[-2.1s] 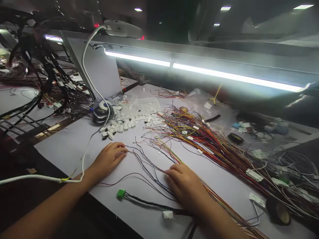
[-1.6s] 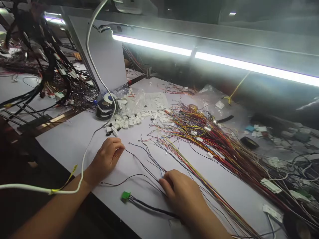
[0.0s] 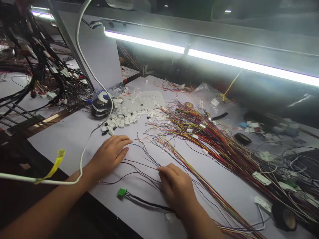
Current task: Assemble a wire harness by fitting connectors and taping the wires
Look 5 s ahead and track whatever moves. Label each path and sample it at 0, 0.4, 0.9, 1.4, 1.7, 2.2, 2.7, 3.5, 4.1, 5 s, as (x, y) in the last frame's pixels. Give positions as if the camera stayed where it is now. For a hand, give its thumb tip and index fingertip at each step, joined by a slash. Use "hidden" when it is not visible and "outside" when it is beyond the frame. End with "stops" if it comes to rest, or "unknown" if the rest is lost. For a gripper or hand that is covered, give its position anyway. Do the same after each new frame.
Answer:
multicolored wire harness with green connector: (174, 189) (178, 188) (179, 188) (178, 188) (178, 186) (174, 186) (178, 179) (152, 176) (153, 169) (153, 168)
left hand: (127, 149)/(133, 143) (141, 145)/(144, 147) (147, 156)/(153, 153) (141, 165)/(139, 168) (126, 147)/(124, 146) (133, 142)/(136, 141) (132, 144)/(134, 140) (139, 144)/(144, 146) (140, 140)/(144, 138) (141, 143)/(141, 146)
right hand: (163, 173)/(157, 169) (167, 168)/(166, 170) (167, 169)/(162, 166) (168, 168)/(164, 167) (170, 166)/(167, 166) (163, 171)/(162, 173) (175, 162)/(168, 159) (141, 158)/(139, 163) (146, 151)/(140, 155) (143, 148)/(141, 151)

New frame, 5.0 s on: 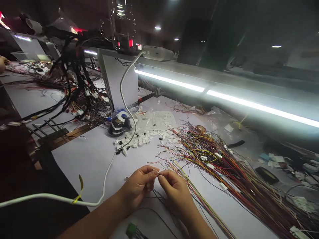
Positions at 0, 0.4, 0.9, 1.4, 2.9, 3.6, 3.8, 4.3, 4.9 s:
multicolored wire harness with green connector: (169, 202) (180, 203) (187, 205) (187, 210) (186, 213) (185, 214) stops
small white plastic connector: hidden hidden hidden (164, 159) (169, 167) (163, 166) (163, 166) (166, 168) (168, 169)
left hand: (159, 170)/(157, 172) (156, 153)/(157, 147) (161, 138)/(163, 139) (164, 155)/(161, 153) (168, 168)/(168, 165) (163, 167)/(163, 161) (163, 167)/(163, 161) (167, 168)/(166, 164) (168, 168)/(167, 164)
right hand: (159, 175)/(156, 178) (169, 170)/(169, 175) (173, 165)/(172, 168) (172, 167)/(171, 170) (170, 171)/(169, 173) (177, 167)/(173, 160) (173, 169)/(170, 169) (172, 172)/(169, 172) (171, 171)/(169, 173)

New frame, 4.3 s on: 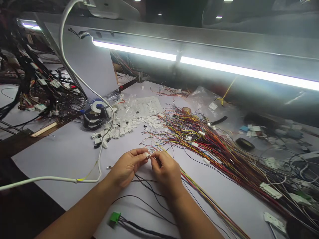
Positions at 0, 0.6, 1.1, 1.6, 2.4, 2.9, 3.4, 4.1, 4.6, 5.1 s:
multicolored wire harness with green connector: (167, 196) (166, 197) (168, 205) (185, 215) (198, 223) (171, 215) (172, 218) (170, 215) (171, 223) outside
small white plastic connector: (147, 155) (149, 155) (147, 158) (136, 145) (139, 145) (139, 149) (142, 162) (135, 149) (135, 150) (145, 155)
black tape roll: hidden hidden (306, 238) (306, 238) (258, 204) (147, 156) (151, 158) (133, 173) (142, 182) (152, 202)
left hand: (147, 155)/(148, 151) (148, 155)/(148, 151) (148, 154)/(149, 156) (144, 151)/(144, 150) (142, 152)/(143, 150) (144, 156)/(146, 153) (147, 162)/(147, 161) (141, 153)/(140, 157) (141, 156)/(142, 154) (155, 162)/(155, 164)
right hand: (154, 158)/(150, 159) (153, 157)/(151, 159) (149, 157)/(144, 155) (150, 166)/(149, 168) (257, 215)/(245, 205) (151, 160)/(151, 161) (150, 157)/(153, 151) (142, 171)/(130, 160) (148, 180)/(142, 161) (165, 192)/(163, 172)

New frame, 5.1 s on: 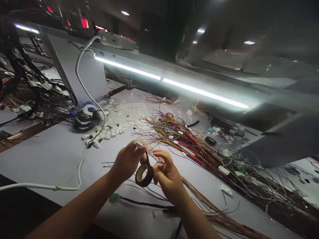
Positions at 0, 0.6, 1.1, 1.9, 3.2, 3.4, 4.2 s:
multicolored wire harness with green connector: (167, 196) (175, 202) (177, 204) (180, 203) (174, 195) (174, 196) (178, 200)
small white plastic connector: (139, 144) (145, 146) (135, 147) (147, 148) (146, 135) (139, 138) (134, 139)
black tape roll: (144, 175) (150, 186) (167, 174) (165, 175) hidden hidden hidden
left hand: (146, 148)/(146, 151) (156, 152)/(155, 154) (158, 158)/(163, 162) (165, 159)/(169, 157) (161, 163)/(159, 169) (161, 162)/(158, 169) (164, 180)/(162, 173)
right hand: (153, 172)/(152, 157) (158, 180)/(157, 162) (165, 171)/(162, 165) (170, 172)/(171, 163) (161, 166)/(159, 161) (160, 168)/(161, 168) (204, 224)/(192, 203)

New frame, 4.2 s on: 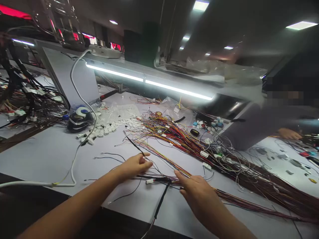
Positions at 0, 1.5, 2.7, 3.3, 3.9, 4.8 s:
multicolored wire harness with green connector: (162, 176) (150, 172) (154, 178) (155, 173) stops
left hand: (151, 162)/(150, 159) (107, 177)/(110, 159) (120, 143)/(123, 144) stops
right hand: (182, 190)/(172, 175) (135, 162)/(133, 161) (154, 154)/(152, 153) (167, 135)/(168, 135) (158, 151)/(157, 152) (170, 140)/(169, 141)

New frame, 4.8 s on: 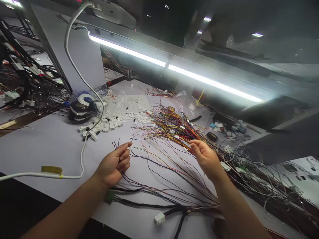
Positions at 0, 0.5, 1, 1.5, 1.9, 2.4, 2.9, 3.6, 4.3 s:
multicolored wire harness with green connector: (172, 193) (168, 199) (170, 194) (171, 197) (170, 197) (168, 194) (169, 195) (162, 184) (164, 186)
left hand: (128, 145)/(131, 145) (136, 151)/(147, 155) (120, 147)/(129, 147) (137, 173)/(143, 186) (136, 154)/(146, 155) (117, 145)/(122, 145) (121, 158)/(122, 179) (122, 145)/(129, 156) (113, 139)/(118, 138)
right hand: (189, 148)/(186, 147) (167, 181)/(168, 190) (165, 164)/(162, 165) (180, 153)/(181, 157) (174, 166)/(174, 169) (171, 157)/(168, 148) (166, 153)/(167, 151) (171, 139)/(168, 142) (187, 176)/(185, 169)

